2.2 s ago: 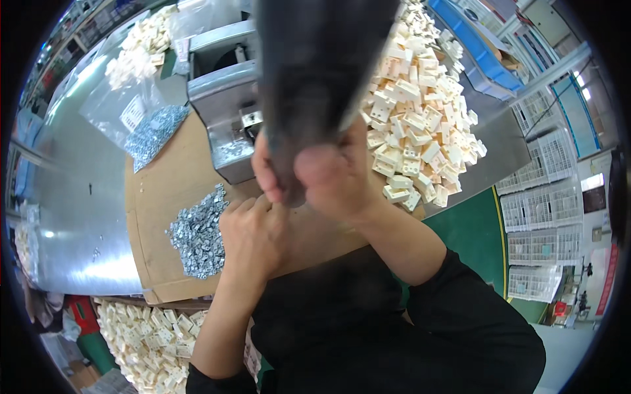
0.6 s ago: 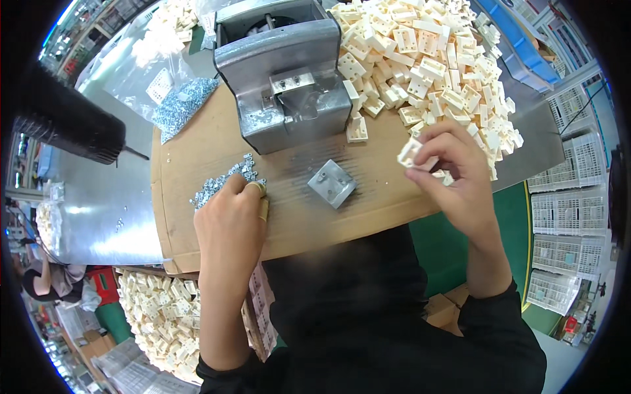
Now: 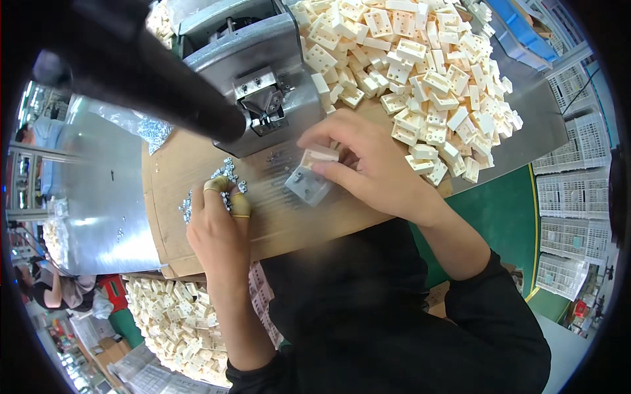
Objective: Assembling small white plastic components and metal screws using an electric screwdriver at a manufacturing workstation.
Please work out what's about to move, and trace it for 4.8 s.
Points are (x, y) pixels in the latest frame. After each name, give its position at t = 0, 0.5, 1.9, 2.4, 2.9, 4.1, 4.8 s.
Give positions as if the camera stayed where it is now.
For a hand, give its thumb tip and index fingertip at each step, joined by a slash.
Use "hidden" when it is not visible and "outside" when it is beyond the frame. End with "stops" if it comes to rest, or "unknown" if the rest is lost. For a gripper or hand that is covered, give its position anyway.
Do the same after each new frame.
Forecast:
black electric screwdriver: (138, 77) (138, 77) (138, 77) (211, 47) (291, 33) (383, 34) (295, 61)
white plastic housing: (319, 158) (319, 159) (305, 175) (307, 184) (306, 180) (306, 180) (311, 183)
left hand: (234, 194)/(226, 183) (283, 181)/(280, 172) (289, 189)/(281, 170) (319, 209)/(290, 162) (313, 198)/(293, 166) (316, 195)/(289, 166) (322, 186)/(292, 174)
right hand: (317, 165)/(307, 146) (315, 166)/(303, 151) (311, 198)/(302, 184) (204, 2)/(218, 9) unknown

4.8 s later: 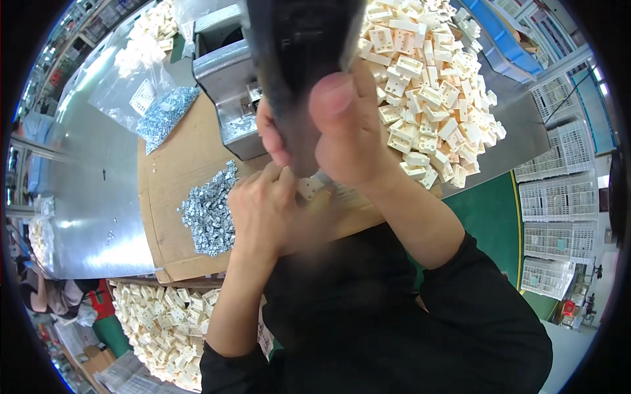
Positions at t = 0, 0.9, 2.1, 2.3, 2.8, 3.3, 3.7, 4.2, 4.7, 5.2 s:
black electric screwdriver: (304, 69) (290, 22) (290, 22) (290, 22) (290, 22) (290, 22) (290, 22) (296, 25) (332, 24) (315, 30)
white plastic housing: (312, 186) (182, 312) hidden hidden hidden hidden hidden hidden hidden hidden
white plastic housing: hidden hidden (318, 156) (314, 155) (314, 164) (307, 175) (308, 183) stops
left hand: (321, 190)/(293, 177) (189, 309)/(173, 320) (290, 190)/(287, 183) (297, 180)/(288, 174) (299, 183)/(293, 174) (289, 200)/(274, 176) (325, 199)/(298, 171) (320, 190)/(295, 163) (321, 191)/(296, 166) (322, 196)/(296, 167)
right hand: (294, 84)/(265, 64) (411, 69)/(416, 63) (321, 161)/(321, 144) (322, 159)/(326, 148) (323, 172)/(316, 153) (319, 201)/(314, 190) (88, 170)/(110, 1) outside outside outside

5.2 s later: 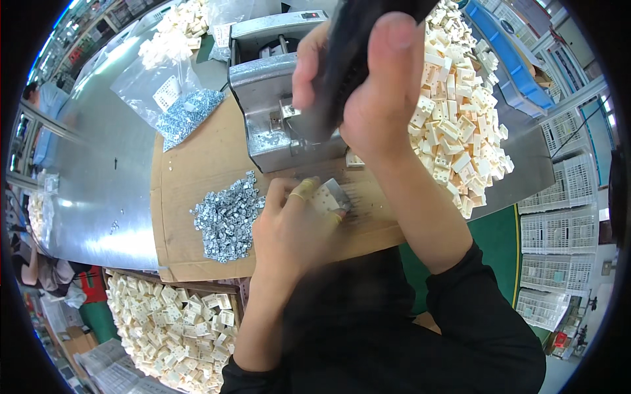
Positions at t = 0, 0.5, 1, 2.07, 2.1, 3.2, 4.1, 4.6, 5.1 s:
black electric screwdriver: (350, 54) (412, 81) (367, 76) (383, 38) stops
white plastic housing: (325, 199) (326, 199) (332, 201) (190, 314) (184, 322) hidden hidden hidden hidden
white plastic housing: hidden hidden hidden hidden hidden (350, 188) (348, 176) (330, 185) (333, 192)
left hand: (337, 215)/(315, 185) (334, 211)/(308, 185) (338, 209)/(312, 200) (198, 318)/(180, 322) (194, 322)/(177, 324) (285, 223)/(278, 214) (315, 198)/(313, 187) (310, 203)/(305, 192) (313, 201)/(306, 192)
right hand: (426, 27)/(348, 3) (456, 122)/(386, 29) (342, 112)/(331, 54) (419, 92)/(424, 76) (416, 94)/(422, 77) (359, 183)/(328, 161) (345, 182)/(344, 164) (334, 196)/(334, 176) (339, 207)/(337, 187)

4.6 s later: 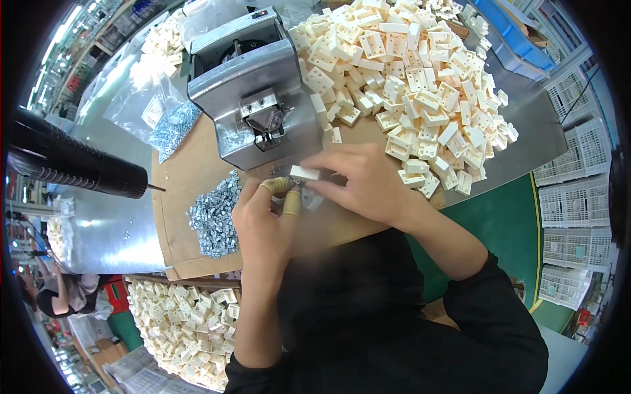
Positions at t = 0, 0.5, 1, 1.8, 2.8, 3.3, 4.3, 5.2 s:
black electric screwdriver: (74, 158) (74, 158) (74, 158) (306, 17) (301, 28) (303, 19) (372, 61) (279, 68)
white plastic housing: (305, 174) (310, 181) (305, 182) (305, 191) (307, 191) (308, 192) (312, 195) (245, 274)
left hand: (292, 195)/(286, 184) (296, 192)/(287, 184) (298, 207)/(283, 185) (313, 216)/(291, 168) (315, 205)/(296, 177) (313, 205)/(292, 176) (311, 202)/(294, 183) (323, 194)/(300, 192)
right hand: (310, 185)/(307, 166) (319, 196)/(311, 176) (317, 212)/(311, 197) outside/(274, 44) (266, 53)/(249, 94) (258, 26)/(249, 77) (304, 135)/(307, 47) (249, 151)/(245, 73)

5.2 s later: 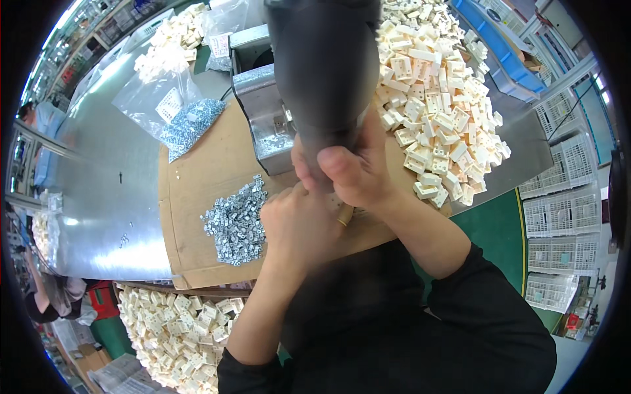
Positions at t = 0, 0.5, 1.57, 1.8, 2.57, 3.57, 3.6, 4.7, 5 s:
black electric screwdriver: (323, 79) (392, 37) (392, 37) (392, 37) (392, 37) (32, 147) (35, 139) (340, 55) (340, 63)
white plastic housing: (260, 283) (231, 312) hidden hidden hidden hidden hidden hidden hidden
white plastic housing: hidden (416, 159) (410, 203) (366, 183) (334, 185) hidden hidden (333, 198) (328, 197)
left hand: (344, 203)/(321, 201) (240, 316)/(217, 320) (268, 210)/(263, 204) (305, 202)/(299, 198) (313, 200)/(309, 192) (332, 221)/(324, 199) (327, 224)/(319, 202) (335, 212)/(323, 186) (336, 213)/(312, 185)
right hand: (314, 155)/(304, 78) (413, 152)/(411, 136) (404, 210)/(405, 195) (361, 190)/(360, 175) (337, 196)/(335, 179) (75, 218)/(68, 112) (69, 208)/(68, 103) (383, 22)/outside (390, 40)/(316, 64)

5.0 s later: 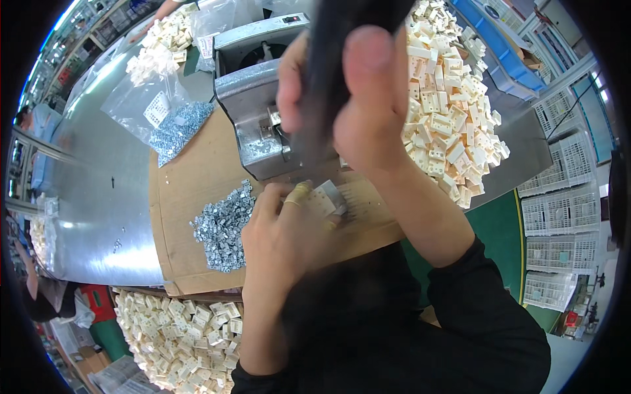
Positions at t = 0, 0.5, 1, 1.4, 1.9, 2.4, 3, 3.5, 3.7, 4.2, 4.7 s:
black electric screwdriver: (335, 59) (406, 79) (360, 81) (331, 79) (370, 61) stops
white plastic housing: (322, 201) (322, 201) (326, 204) (332, 200) (290, 237) hidden hidden hidden hidden hidden hidden
white plastic housing: hidden hidden hidden hidden hidden (424, 183) (417, 182) (338, 178) (338, 175) (333, 186) (327, 193)
left hand: (330, 217)/(306, 188) (331, 212)/(306, 190) (334, 208)/(307, 197) (340, 202)/(313, 202) (300, 240)/(266, 248) (191, 329)/(173, 326) (255, 205)/(253, 198) (312, 195)/(306, 187) (314, 199)/(310, 188) (314, 200)/(306, 192) (313, 206)/(302, 189)
right hand: (388, 31)/(306, 60) (443, 124)/(370, 27) (324, 134)/(313, 67) (305, 149)/(299, 78) (433, 104)/(411, 55) (429, 184)/(429, 175) (421, 178)/(409, 158) (346, 181)/(338, 163) (341, 181)/(340, 166) (340, 198)/(334, 178) (334, 210)/(329, 191)

